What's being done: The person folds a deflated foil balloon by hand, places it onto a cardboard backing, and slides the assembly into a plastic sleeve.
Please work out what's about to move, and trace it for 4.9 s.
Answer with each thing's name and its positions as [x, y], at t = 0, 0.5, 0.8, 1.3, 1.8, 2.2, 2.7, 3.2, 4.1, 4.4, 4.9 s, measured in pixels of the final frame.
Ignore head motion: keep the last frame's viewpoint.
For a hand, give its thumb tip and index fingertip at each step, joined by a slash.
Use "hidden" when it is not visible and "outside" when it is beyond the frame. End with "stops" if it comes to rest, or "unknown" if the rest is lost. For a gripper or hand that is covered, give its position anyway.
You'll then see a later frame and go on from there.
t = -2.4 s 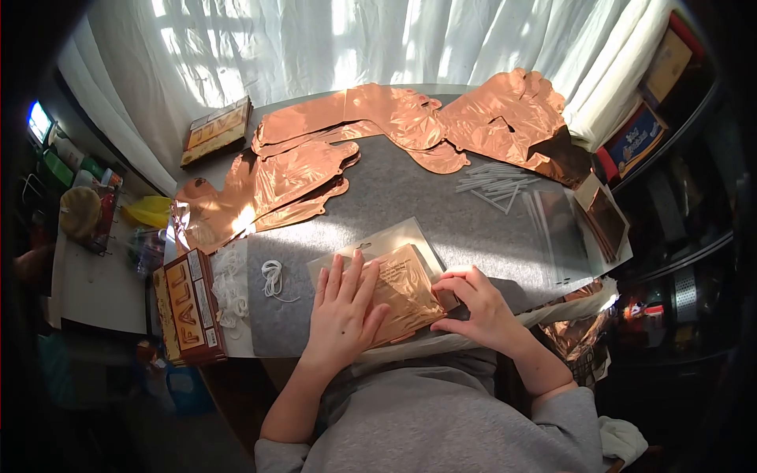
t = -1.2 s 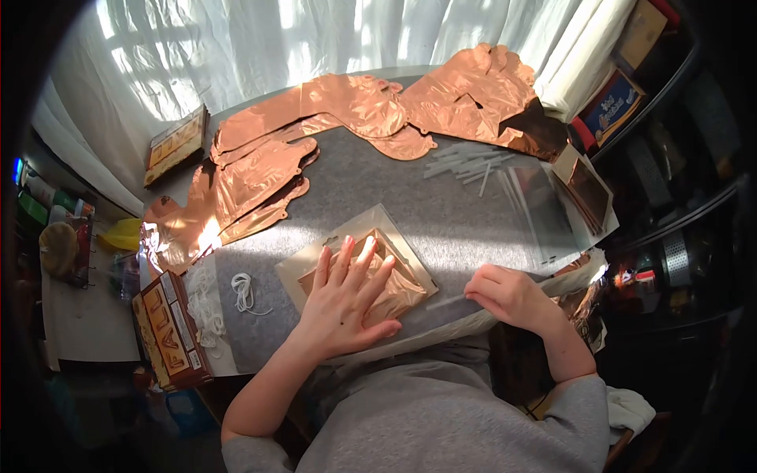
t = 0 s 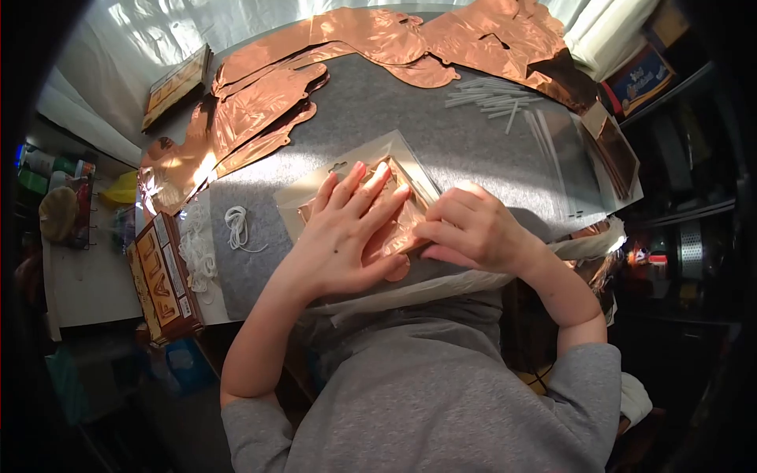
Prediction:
clear plastic sleeve with folded copper foil balloon and cardboard backing: [361, 215] [364, 220] [358, 224] [362, 227] [359, 234] [362, 233] [367, 223] stops
left hand: [400, 261]/[406, 189] [398, 253]/[398, 193] [397, 246]/[396, 195] [370, 238]/[390, 199] [377, 250]/[392, 229] [380, 287]/[381, 207] [389, 233]/[396, 188] [382, 226]/[392, 193] [373, 216]/[389, 184] stops
right hand: [428, 252]/[420, 232] [392, 265]/[386, 210] [395, 236]/[381, 211] [386, 237]/[387, 203] [362, 229]/[340, 238] [410, 256]/[395, 241] [409, 276]/[410, 264] [394, 269]/[409, 250] [399, 247]/[403, 246] [400, 263]/[405, 257] [390, 244]/[396, 251]

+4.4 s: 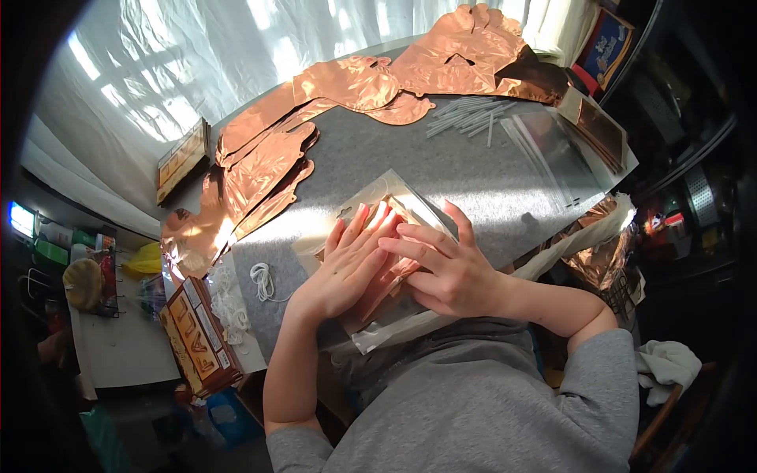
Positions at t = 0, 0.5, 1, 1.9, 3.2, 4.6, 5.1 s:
left hand: [378, 251]/[389, 220] [376, 252]/[388, 220] [393, 266]/[392, 219] [392, 312]/[352, 246] [395, 317]/[371, 257] [410, 281]/[413, 236] [410, 282]/[413, 236]
right hand: [413, 287]/[415, 281] [399, 272]/[406, 276] [437, 283]/[432, 287] [412, 292]/[393, 240] [426, 312]/[436, 278] [477, 284]/[477, 280] [473, 284]/[471, 280]

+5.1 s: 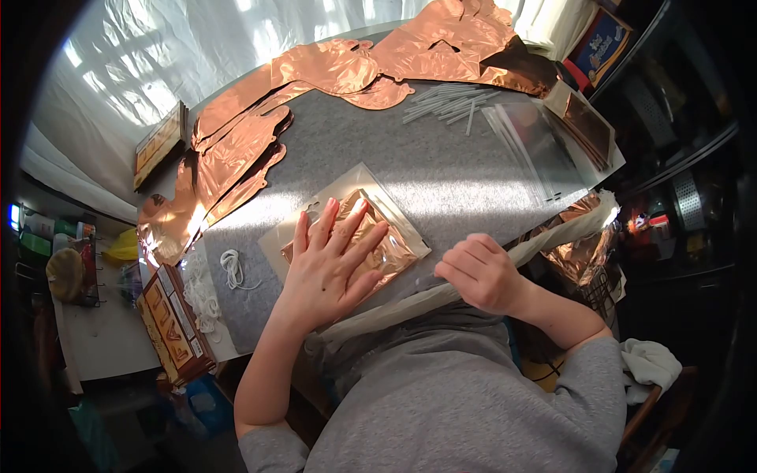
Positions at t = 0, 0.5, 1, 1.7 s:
clear plastic sleeve with folded copper foil balloon and cardboard backing: [349, 240] [349, 240] [350, 250] [349, 262]
left hand: [378, 273]/[383, 225] [378, 278]/[386, 230] [385, 289]/[379, 223] [338, 331]/[324, 330]
right hand: [444, 276]/[442, 272] [389, 252]/[373, 230] [464, 354]/[443, 335] [426, 273]/[434, 267]

